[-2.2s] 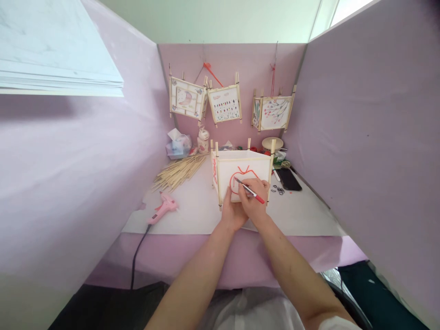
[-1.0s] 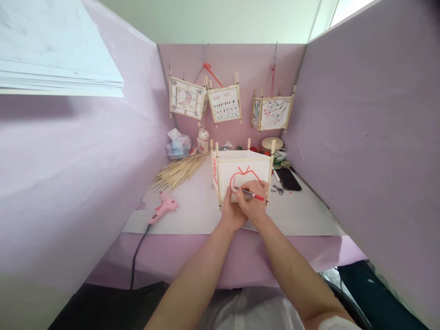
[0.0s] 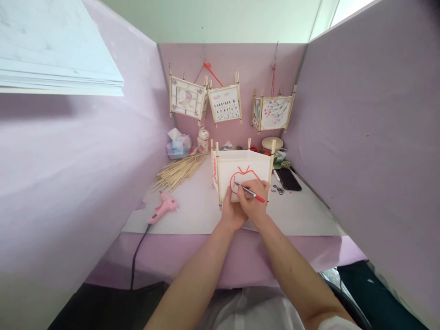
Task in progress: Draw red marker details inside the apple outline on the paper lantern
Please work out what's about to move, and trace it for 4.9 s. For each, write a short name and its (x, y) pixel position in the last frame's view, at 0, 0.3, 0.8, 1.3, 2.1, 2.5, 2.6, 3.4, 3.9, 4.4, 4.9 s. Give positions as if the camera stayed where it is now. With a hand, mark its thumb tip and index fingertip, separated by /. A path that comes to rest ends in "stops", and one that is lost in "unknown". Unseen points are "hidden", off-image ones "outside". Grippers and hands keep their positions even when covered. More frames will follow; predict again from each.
red marker pen: (250, 192) (249, 193) (250, 194) (255, 193) (252, 192) (252, 191) (252, 191) (259, 189) (255, 192) (257, 190) (261, 189)
right hand: (241, 187)/(241, 189) (240, 189)/(240, 193) (240, 189)/(241, 192) (244, 186)/(243, 184) (242, 186)/(240, 183) (243, 185)/(242, 183) (243, 185)/(241, 182) (250, 183)/(249, 181) (246, 185)/(245, 184) (248, 183)/(247, 182) (252, 182)/(251, 182)

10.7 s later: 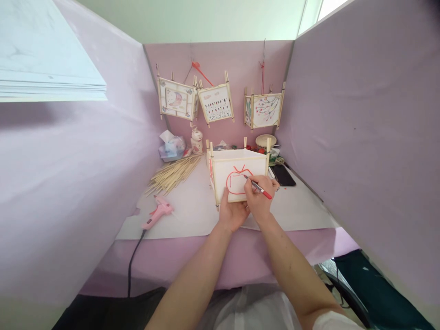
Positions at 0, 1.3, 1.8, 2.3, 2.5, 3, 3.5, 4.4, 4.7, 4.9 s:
red marker pen: (258, 187) (257, 187) (258, 188) (253, 190) (254, 191) (252, 190) (256, 189) (257, 188) (250, 191) (251, 190)
right hand: (249, 180)/(248, 180) (248, 181)/(247, 181) (249, 181)/(248, 181) (244, 183)/(243, 182) (244, 184)/(243, 184) (243, 183)/(241, 182) (247, 182)/(246, 182) (248, 182)/(247, 182) (241, 184)/(240, 183) (241, 183)/(240, 182)

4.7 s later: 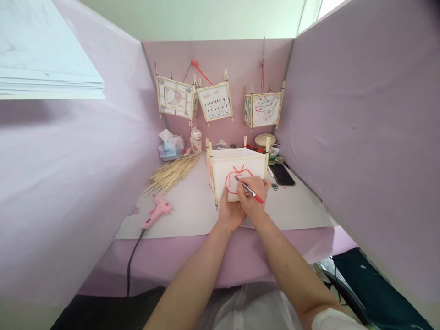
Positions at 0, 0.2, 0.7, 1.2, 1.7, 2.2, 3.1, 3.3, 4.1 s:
red marker pen: (250, 190) (250, 189) (260, 188) stops
right hand: (240, 183)/(239, 182) (241, 182)/(239, 181) (250, 181)/(249, 181) stops

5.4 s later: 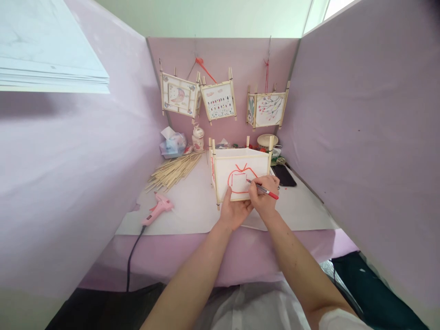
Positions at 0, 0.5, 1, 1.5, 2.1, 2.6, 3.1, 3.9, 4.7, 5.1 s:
red marker pen: (263, 189) (265, 191) (263, 190) (263, 191) (263, 191) (266, 194) (256, 188) stops
right hand: (253, 183)/(253, 185) (254, 184)/(254, 187) (253, 184)/(253, 187) (253, 186)/(253, 190) (253, 185)/(253, 188) (253, 186)/(254, 188) (245, 182)/(244, 181) (243, 184)/(243, 187) (244, 184)/(244, 186) (244, 183)/(243, 181)

